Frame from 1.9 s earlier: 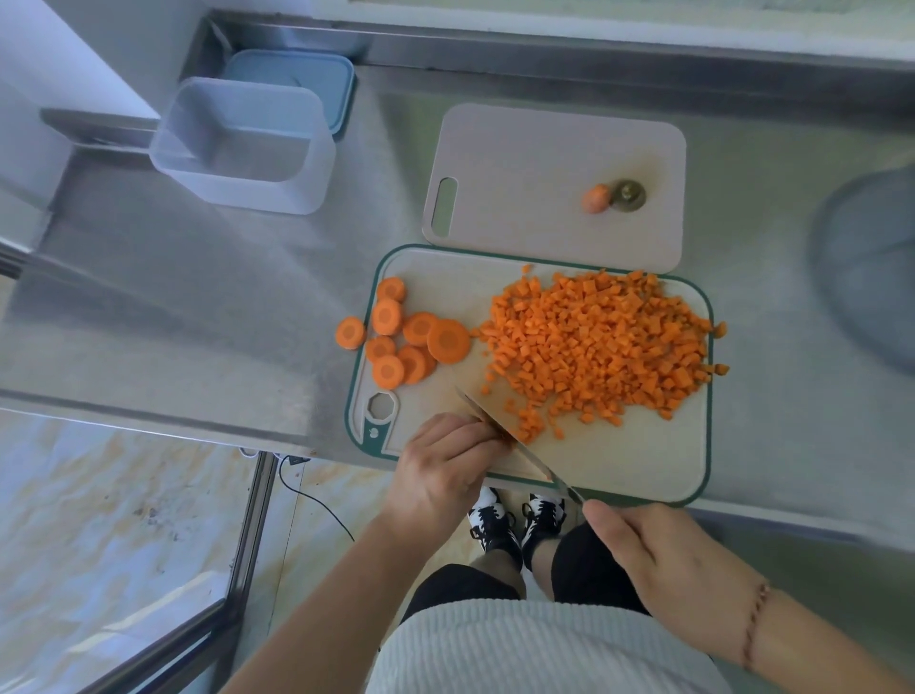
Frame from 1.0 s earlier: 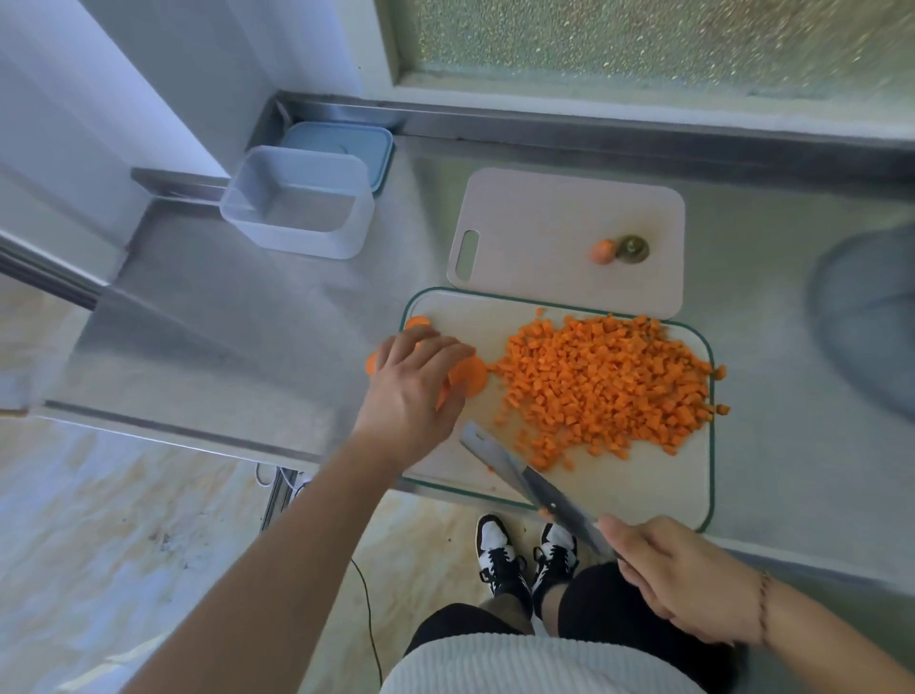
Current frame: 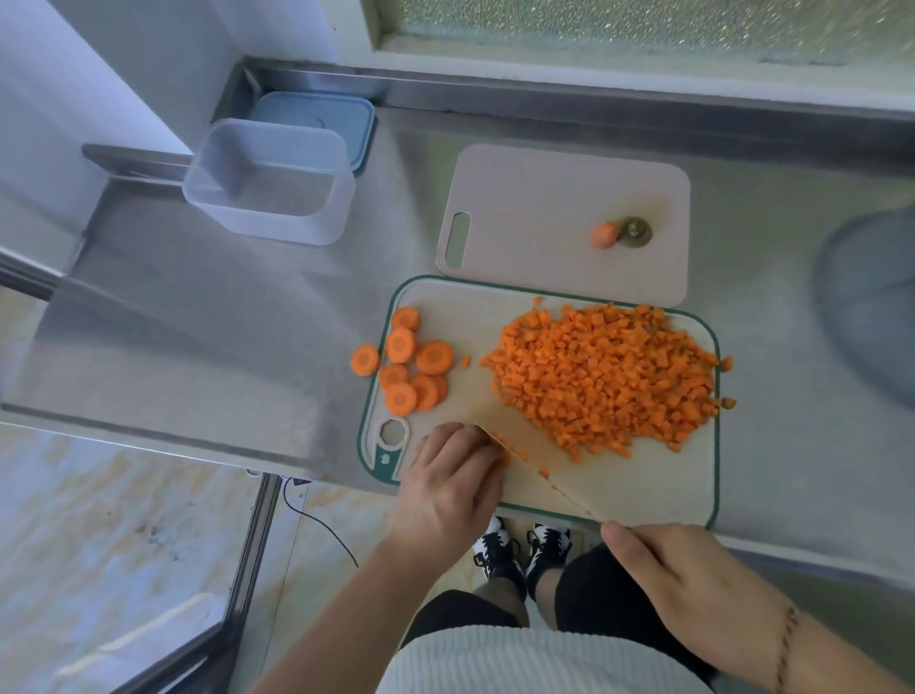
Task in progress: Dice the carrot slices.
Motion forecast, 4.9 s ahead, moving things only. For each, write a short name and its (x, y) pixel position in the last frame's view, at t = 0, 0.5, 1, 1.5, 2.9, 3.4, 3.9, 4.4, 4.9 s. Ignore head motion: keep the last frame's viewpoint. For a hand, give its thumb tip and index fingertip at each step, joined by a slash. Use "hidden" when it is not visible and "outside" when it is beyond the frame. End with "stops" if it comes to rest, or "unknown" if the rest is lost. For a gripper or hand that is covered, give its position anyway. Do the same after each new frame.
kitchen cleaver with black handle: (565, 495) (579, 460) (620, 436) (626, 434) (574, 480) (559, 456) (556, 458) (540, 454) (529, 455)
large round carrot slice: (477, 414) (492, 455) (492, 455) (492, 455) (516, 450) (521, 450) (514, 444) (507, 438) (506, 439)
left hand: (496, 458)/(496, 449) (498, 462)/(492, 462) (592, 381)/(553, 383) (531, 365)/(532, 365) (504, 456)/(513, 445) (504, 455)/(519, 439) (507, 455)/(517, 447) (504, 461)/(513, 456) (493, 458)/(507, 454)
right hand: (610, 517)/(654, 582) (617, 504)/(651, 536) (599, 468)/(648, 459) (638, 488)/(675, 480) (616, 515)/(671, 573) (591, 491)/(645, 554) (590, 503)/(640, 569) (573, 507)/(625, 575) (555, 500)/(610, 564)

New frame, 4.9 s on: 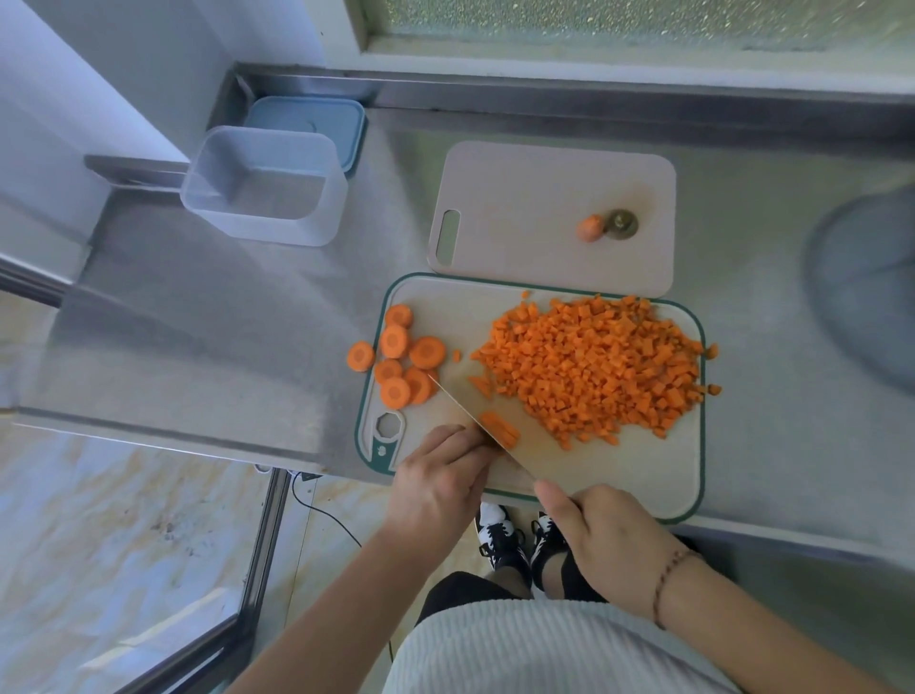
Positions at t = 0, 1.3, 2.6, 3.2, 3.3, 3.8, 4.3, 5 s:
kitchen cleaver with black handle: (516, 444) (606, 482) (534, 443) (547, 461) (546, 460) (556, 477) (551, 478) (539, 470)
left hand: (485, 448)/(498, 443) (475, 399)/(487, 397) (498, 449)/(494, 442) (498, 444)/(492, 446) (498, 441)/(495, 442) (496, 440)/(499, 433) (499, 432)/(495, 431) (495, 433)/(489, 437)
right hand: (540, 485)/(594, 545) (647, 516)/(701, 596) (567, 489)/(610, 552) (583, 493)/(628, 554) (581, 496)/(626, 557) (606, 512)/(593, 558) (603, 522)/(613, 582) (577, 501)/(585, 559)

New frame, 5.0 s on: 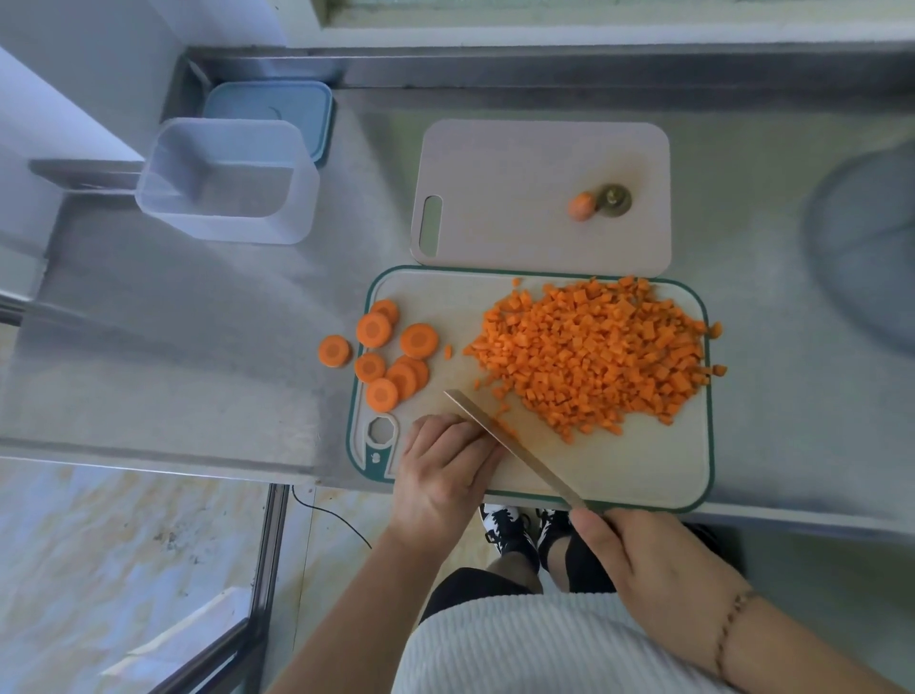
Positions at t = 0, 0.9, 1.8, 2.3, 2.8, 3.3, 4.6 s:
kitchen cleaver with black handle: (542, 471) (510, 450) (526, 477) (518, 470) (486, 451) (521, 489) (598, 415)
large round carrot slice: (503, 431) (499, 433) (491, 438) (481, 443) (483, 436) (486, 436) hidden
left hand: (494, 432)/(487, 435) (494, 441)/(494, 436) (480, 443)/(485, 446) (472, 441)/(474, 448) (468, 440)/(474, 450) (457, 450)/(464, 455) (432, 350)/(427, 321)
right hand: (585, 504)/(596, 560) (549, 484)/(588, 538) (574, 517)/(624, 579) (558, 498)/(614, 562) (523, 488)/(576, 540) (562, 522)/(615, 582) (633, 428)/(693, 501)

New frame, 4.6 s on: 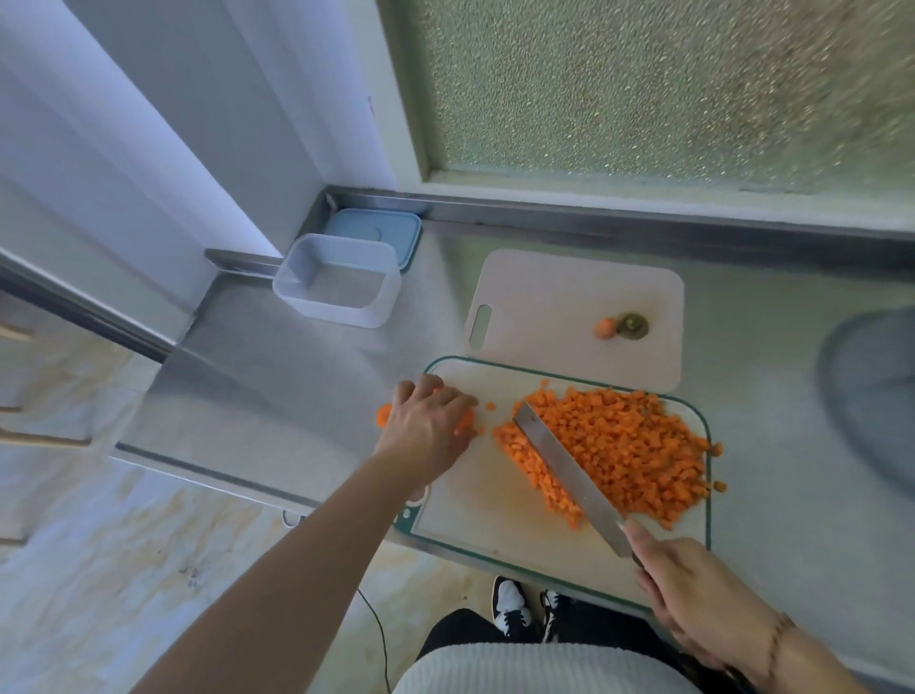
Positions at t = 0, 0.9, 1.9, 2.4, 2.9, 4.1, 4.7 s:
kitchen cleaver with black handle: (593, 502) (574, 543) (552, 535) (559, 551) (549, 546) (618, 530) (547, 512)
medium round carrot slice: (465, 421) (508, 493) (498, 489) (498, 492) (499, 494) (505, 508) (497, 502)
left hand: (467, 428)/(466, 404) (511, 509)/(512, 500) (505, 514)/(509, 507) (495, 520)/(503, 519) (498, 519)/(501, 521) (502, 515)/(508, 489) (514, 517)/(489, 485)
right hand: (621, 518)/(669, 592) (616, 555)/(632, 621) (578, 549)/(622, 613) (592, 567)/(640, 656) (580, 564)/(635, 630) (659, 556)/(716, 618) (585, 549)/(621, 608)

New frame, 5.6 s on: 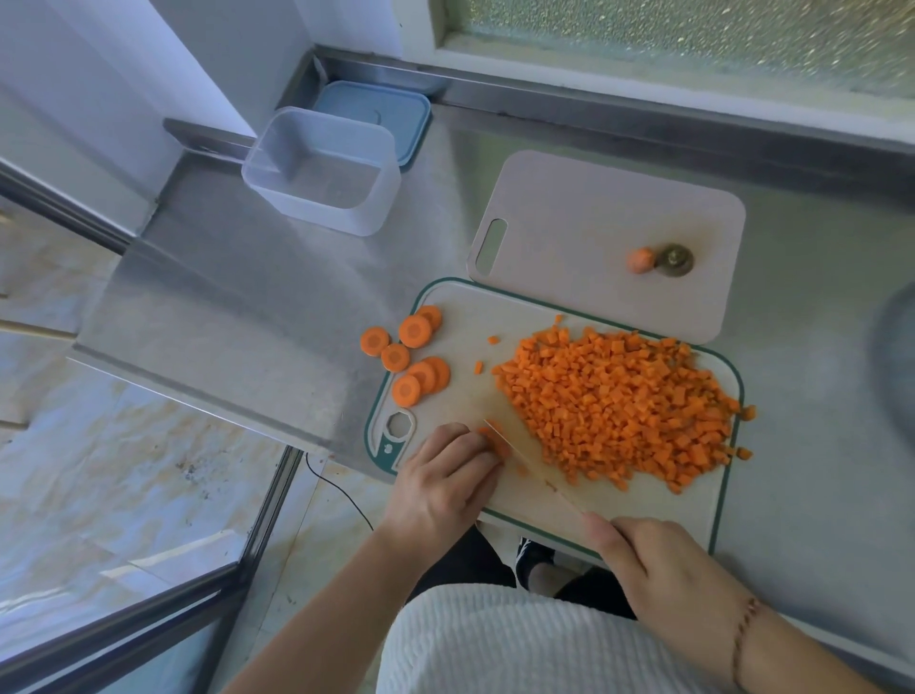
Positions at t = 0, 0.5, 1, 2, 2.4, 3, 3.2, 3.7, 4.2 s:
kitchen cleaver with black handle: (550, 486) (537, 483) (540, 467) (551, 468) (549, 483) (557, 476) (560, 504) (529, 470) (572, 494)
medium round carrot slice: (493, 441) (493, 441) (497, 440) (506, 437) (506, 444) (501, 448) (500, 449) (499, 454) (499, 460)
left hand: (494, 457)/(493, 451) (490, 459)/(495, 448) (496, 455)/(499, 452) (513, 455)/(512, 452) (505, 455)/(510, 455) (508, 462)/(510, 456) (499, 463)/(503, 459) (500, 458)/(502, 457) (493, 459)/(492, 458)
right hand: (589, 512)/(615, 576) (571, 513)/(606, 584) (573, 510)/(619, 574) (584, 508)/(638, 574) (584, 515)/(624, 584) (587, 520)/(646, 575) (602, 547)/(656, 598) (571, 497)/(603, 559) (600, 560)/(635, 593)

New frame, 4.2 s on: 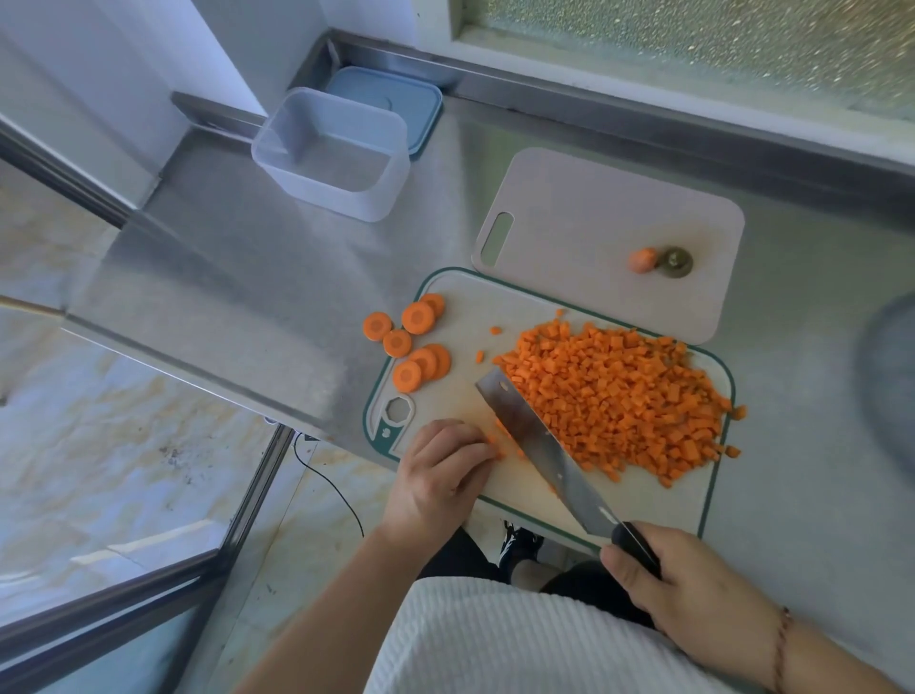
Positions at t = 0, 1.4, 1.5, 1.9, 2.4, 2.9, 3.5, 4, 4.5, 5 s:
kitchen cleaver with black handle: (569, 481) (558, 473) (557, 474) (543, 467) (591, 422) (580, 438) (560, 442) (578, 440) (541, 473) (541, 466)
small round carrot slice: (417, 318) (417, 318) (417, 318) (417, 318) (417, 318) (417, 318) (423, 317) (427, 316) (472, 439) (498, 453)
left hand: (491, 447)/(489, 446) (490, 439)/(487, 439) (473, 436)/(475, 432) (417, 456)/(425, 414) (427, 360)/(426, 335) (557, 356)/(535, 353) (467, 299)/(476, 294) (426, 316)/(435, 311) (465, 437)/(468, 421) (501, 453)/(499, 449)
right hand: (595, 543)/(625, 578) (613, 519)/(615, 566) (609, 516)/(614, 565) (591, 493)/(609, 547) (647, 497)/(635, 490) (592, 463)/(612, 507) (583, 544)/(601, 471) (612, 498)/(621, 518) (565, 480)/(577, 543) (566, 502)/(606, 557)

